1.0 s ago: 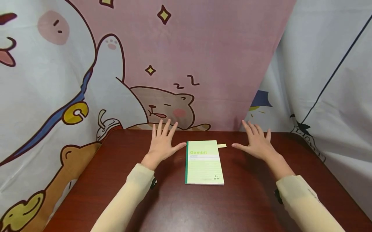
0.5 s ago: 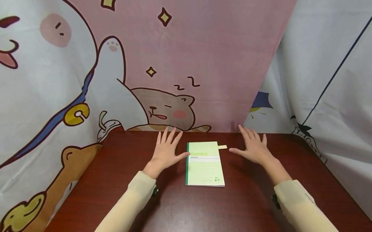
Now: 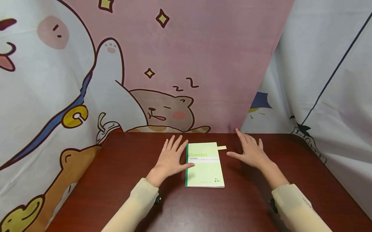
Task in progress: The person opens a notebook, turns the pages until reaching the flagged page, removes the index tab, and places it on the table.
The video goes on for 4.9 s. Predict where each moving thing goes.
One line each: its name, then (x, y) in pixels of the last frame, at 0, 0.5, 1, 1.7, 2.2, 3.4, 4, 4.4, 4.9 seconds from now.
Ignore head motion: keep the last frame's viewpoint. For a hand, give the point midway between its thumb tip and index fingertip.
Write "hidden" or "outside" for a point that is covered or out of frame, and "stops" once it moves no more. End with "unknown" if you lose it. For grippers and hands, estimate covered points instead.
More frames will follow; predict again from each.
left hand: (195, 153) (200, 163) (201, 171) (198, 175) (198, 176) (201, 173) (202, 167) (202, 155) (201, 149)
right hand: (237, 141) (232, 144) (226, 150) (222, 157) (221, 157) (220, 151) (214, 145) (208, 143) (204, 143)

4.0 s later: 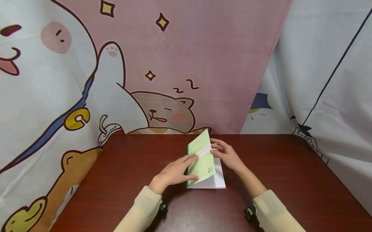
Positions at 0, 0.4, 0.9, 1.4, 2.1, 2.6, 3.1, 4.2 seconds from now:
light green notebook: (203, 163) (203, 163) (203, 163) (202, 164) (203, 164) (199, 164) (193, 164) (189, 165)
left hand: (203, 168) (202, 156) (202, 149) (201, 150) (193, 149) (183, 149) (170, 152) (159, 163)
right hand: (214, 146) (209, 144) (204, 144) (200, 145) (205, 143) (209, 142) (211, 141) (219, 144)

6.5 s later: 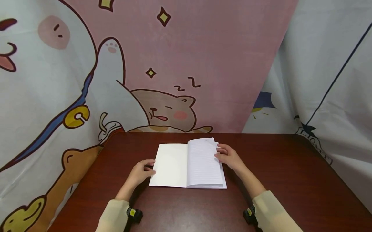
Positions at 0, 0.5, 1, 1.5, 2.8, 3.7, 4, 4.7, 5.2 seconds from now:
right hand: (220, 150) (218, 148) (215, 147) (211, 145) (203, 141) (194, 145) (194, 147) (200, 146) (210, 143)

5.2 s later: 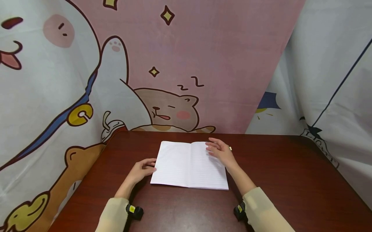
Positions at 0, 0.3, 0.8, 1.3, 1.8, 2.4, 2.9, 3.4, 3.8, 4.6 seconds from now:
right hand: (213, 143) (217, 143) (224, 144) stops

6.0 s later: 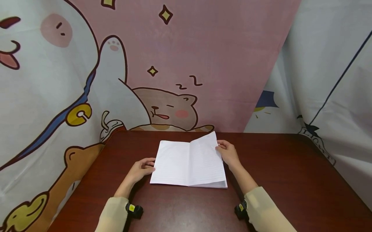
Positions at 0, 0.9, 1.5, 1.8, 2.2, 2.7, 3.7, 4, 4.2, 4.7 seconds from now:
right hand: (220, 144) (218, 144) (220, 141) (220, 139) (217, 138) (215, 137) (205, 144) (203, 146) (202, 148) (200, 151)

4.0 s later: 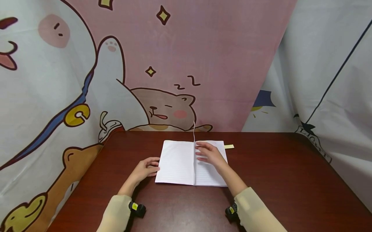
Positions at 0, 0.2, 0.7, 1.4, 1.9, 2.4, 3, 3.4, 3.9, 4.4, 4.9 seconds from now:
right hand: (202, 146) (201, 147) (198, 151) (194, 156) (193, 157) (196, 154) (204, 148) (212, 145) (222, 145) (229, 146) (229, 147)

